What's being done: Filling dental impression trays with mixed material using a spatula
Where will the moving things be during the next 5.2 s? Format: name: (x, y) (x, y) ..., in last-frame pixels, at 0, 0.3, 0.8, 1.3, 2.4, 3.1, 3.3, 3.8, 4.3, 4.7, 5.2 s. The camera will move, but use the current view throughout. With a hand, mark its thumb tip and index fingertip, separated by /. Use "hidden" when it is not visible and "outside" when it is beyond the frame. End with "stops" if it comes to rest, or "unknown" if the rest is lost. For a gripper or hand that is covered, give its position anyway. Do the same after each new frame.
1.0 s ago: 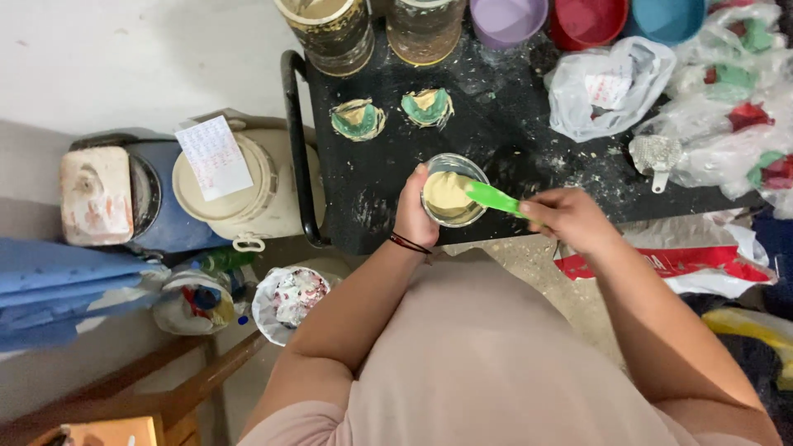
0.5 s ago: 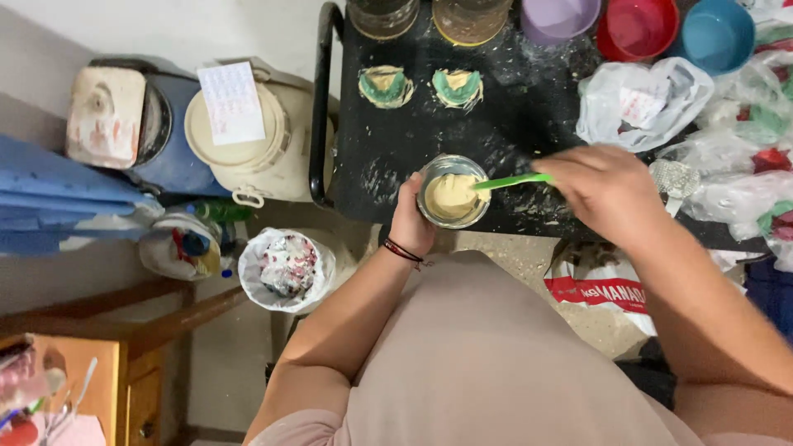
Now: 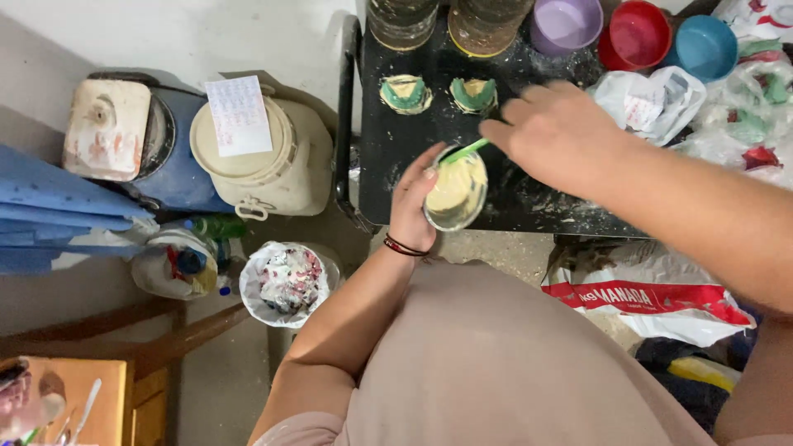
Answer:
clear mixing cup with yellow paste: (455, 190) (367, 164) (325, 179) (304, 176) (282, 181) (322, 178) (324, 176) (338, 169) (323, 170) (316, 152) (297, 162)
green spatula: (467, 151) (382, 167) (325, 167) (332, 210) (422, 183) (354, 194) (334, 200) (363, 181) (360, 179) (363, 190) (427, 172)
left hand: (437, 175)/(444, 147) (342, 157)/(347, 131) (311, 162)/(319, 139) (259, 162)/(303, 136) (238, 158)/(278, 145) (290, 159)/(324, 136) (279, 157)/(321, 137) (301, 143)/(339, 141) (323, 154)/(326, 131) (294, 135)/(307, 118) (266, 137)/(295, 121)
right hand: (513, 139)/(499, 132) (416, 178)/(418, 180) (354, 159)/(356, 163) (346, 219)/(348, 213) (440, 192)/(437, 182) (371, 203)/(370, 194) (352, 215)/(354, 202) (383, 194)/(381, 181) (382, 190)/(386, 186) (377, 201)/(379, 200) (444, 184)/(445, 173)

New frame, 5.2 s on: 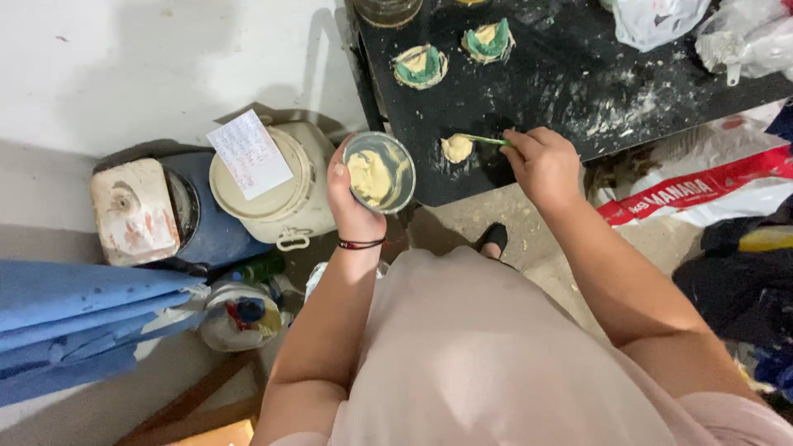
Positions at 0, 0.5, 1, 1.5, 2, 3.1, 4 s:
clear mixing cup with yellow paste: (377, 173) (386, 176) (395, 169) (505, 142) (624, 103) (721, 73) hidden
green spatula: (488, 140) (476, 141) (492, 134) (592, 157) (717, 109) (723, 69) hidden
white and red printed plastic bag: (688, 180) (688, 180) (688, 180) (688, 180) (688, 180) outside outside
left hand: (339, 160)/(351, 135) (347, 167)/(360, 141) (353, 152)/(371, 133) (476, 112)/(491, 108) (591, 84)/(597, 78) (743, 142)/(735, 151) outside
right hand: (508, 145)/(508, 134) (488, 146)/(487, 134) (509, 146)/(507, 130) (614, 171)/(613, 152) (724, 130)/(713, 134) outside outside

